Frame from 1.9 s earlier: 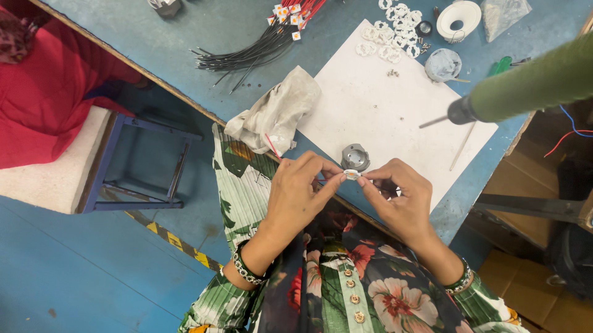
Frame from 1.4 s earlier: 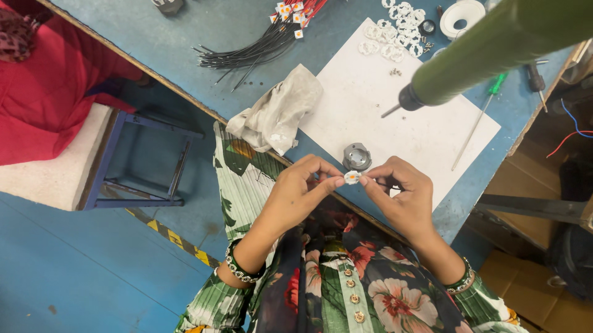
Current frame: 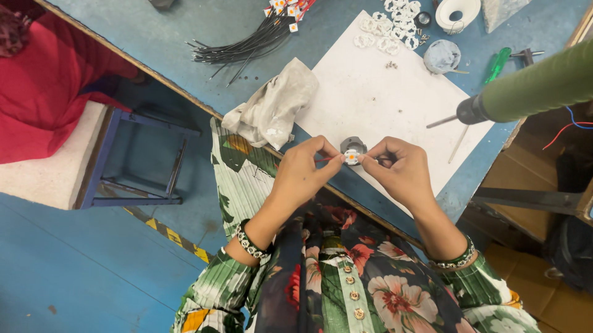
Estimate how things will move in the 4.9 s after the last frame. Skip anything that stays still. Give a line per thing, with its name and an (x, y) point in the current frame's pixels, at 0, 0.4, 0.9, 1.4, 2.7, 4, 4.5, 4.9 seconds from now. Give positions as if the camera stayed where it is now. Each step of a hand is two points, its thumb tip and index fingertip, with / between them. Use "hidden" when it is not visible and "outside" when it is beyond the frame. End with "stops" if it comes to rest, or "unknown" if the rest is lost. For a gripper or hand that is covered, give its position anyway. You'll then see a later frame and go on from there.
LED chip in white ring with red and black wires: (351, 157) (352, 152) (354, 150) (350, 144) (346, 137) (341, 136) (343, 135) (362, 133)
left hand: (342, 156)/(334, 156) (347, 151)/(333, 150) (348, 147)/(337, 147) (344, 147)/(330, 142) (337, 141)/(329, 140) (334, 139)/(322, 137) (335, 137)/(328, 139) (355, 131)/(347, 127)
right hand: (362, 158)/(368, 160) (360, 153)/(369, 152) (362, 149)/(370, 146) (357, 141)/(361, 135) (355, 137)/(364, 135) (351, 136)/(356, 132) (351, 134)/(358, 130) (372, 136)/(379, 133)

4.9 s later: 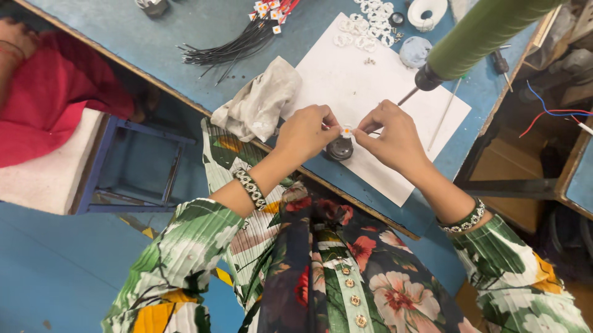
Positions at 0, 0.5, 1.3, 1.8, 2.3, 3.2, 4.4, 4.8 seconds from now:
LED chip in white ring with red and black wires: (346, 132) (349, 146) hidden hidden (350, 136) (346, 141) (345, 149) (345, 160)
left hand: (338, 130)/(331, 127) (343, 140)/(338, 133) (343, 147)/(338, 133) (343, 146)/(334, 139) (340, 136)/(330, 133) (336, 143)/(328, 142) (336, 149)/(326, 148) (336, 165)/(325, 162)
right hand: (355, 135)/(362, 132) (356, 148)/(364, 146) (358, 146)/(362, 143) (357, 146)/(361, 143) (359, 139)/(369, 137) (355, 141)/(361, 138) (359, 152)/(362, 150) (357, 161)/(365, 159)

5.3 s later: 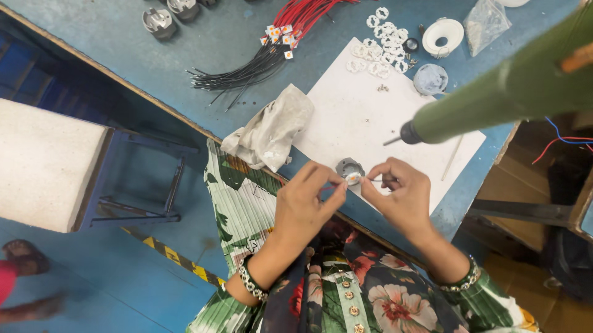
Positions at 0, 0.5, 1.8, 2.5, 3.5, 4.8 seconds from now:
LED chip in white ring with red and black wires: (353, 179) (351, 173) (349, 166) (350, 168) (363, 172) (363, 171)
left hand: (344, 184)/(336, 180) (341, 177)/(341, 170) (345, 167)/(340, 164) (345, 169)/(345, 163) (359, 172)/(356, 161) (357, 165)/(355, 167)
right hand: (364, 181)/(371, 179) (358, 176)/(368, 174) (356, 165)/(363, 161) (358, 166)/(368, 164) (367, 171)/(373, 168) (366, 178)/(372, 177)

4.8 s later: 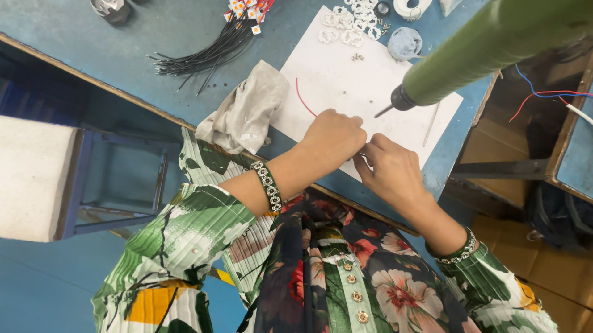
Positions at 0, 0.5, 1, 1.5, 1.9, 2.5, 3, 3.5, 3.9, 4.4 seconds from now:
left hand: (347, 144)/(346, 146) (348, 146)/(347, 147) (344, 150)/(346, 149) (344, 151)/(347, 146) (346, 153)/(349, 148) (344, 158)/(348, 146) (345, 156)/(351, 145) (345, 155)/(350, 146) (344, 150)/(346, 147) (346, 149)/(348, 147)
right hand: (358, 157)/(364, 155) (362, 155)/(369, 156) (408, 146)/(408, 142) (339, 162)/(360, 130) (340, 165)/(363, 136) (349, 166)/(354, 151) (350, 168)/(357, 154) (350, 168)/(358, 148) (342, 162)/(365, 136) (341, 163)/(367, 136)

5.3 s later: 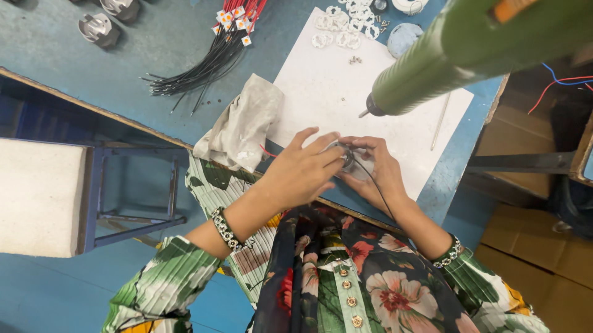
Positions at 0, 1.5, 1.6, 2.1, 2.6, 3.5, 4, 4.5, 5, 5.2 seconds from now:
green electric screwdriver: (468, 48) (468, 48) (468, 48) (468, 48) (468, 48) (480, 49) (456, 111) (456, 141) (455, 134) (452, 135)
tiny metal screw: (343, 99) (343, 99) (338, 96) (348, 110) (358, 125) (340, 134) (315, 160) hidden hidden hidden
left hand: (330, 188)/(340, 164) (326, 168)/(335, 159) stops
right hand: (339, 173)/(360, 143) (354, 103)/(353, 94) (343, 99)/(343, 93) (387, 121)/(386, 110) (366, 126)/(360, 119) (547, 104)/(523, 27) (583, 161)/(511, 41) (577, 197)/(456, 121) outside/(431, 130) (587, 172)/(425, 133)

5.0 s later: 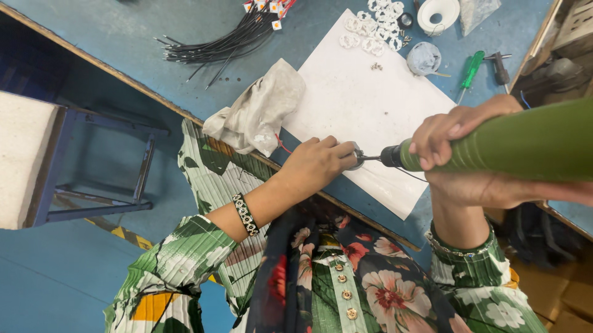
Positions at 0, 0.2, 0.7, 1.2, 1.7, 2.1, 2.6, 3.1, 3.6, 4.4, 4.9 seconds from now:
green electric screwdriver: (500, 144) (498, 145) (493, 147) (496, 135) (533, 151) (549, 168) (565, 177) (544, 154) (516, 141) (518, 138) (543, 154)
tiny metal screw: (385, 113) (385, 113) (385, 113) (385, 113) (385, 113) (385, 113) (379, 115) (373, 110) (362, 130) (376, 129) (398, 141)
left hand: (339, 165)/(345, 163) (338, 165)/(347, 163) (341, 165)/(347, 163) (342, 167)/(348, 164) (341, 167)/(352, 158) (366, 131)/(362, 117) (375, 121)/(378, 112) (367, 112)/(369, 107) (354, 128)/(360, 125) (353, 165)/(344, 119) (337, 149)/(365, 136)
right hand: outside/(467, 140) outside/(460, 142) (585, 188)/(456, 142) outside/(460, 137) outside/(552, 131) outside/(557, 159) outside/(550, 167) outside/(556, 143) outside/(569, 121) outside/(565, 120) outside/(580, 138)

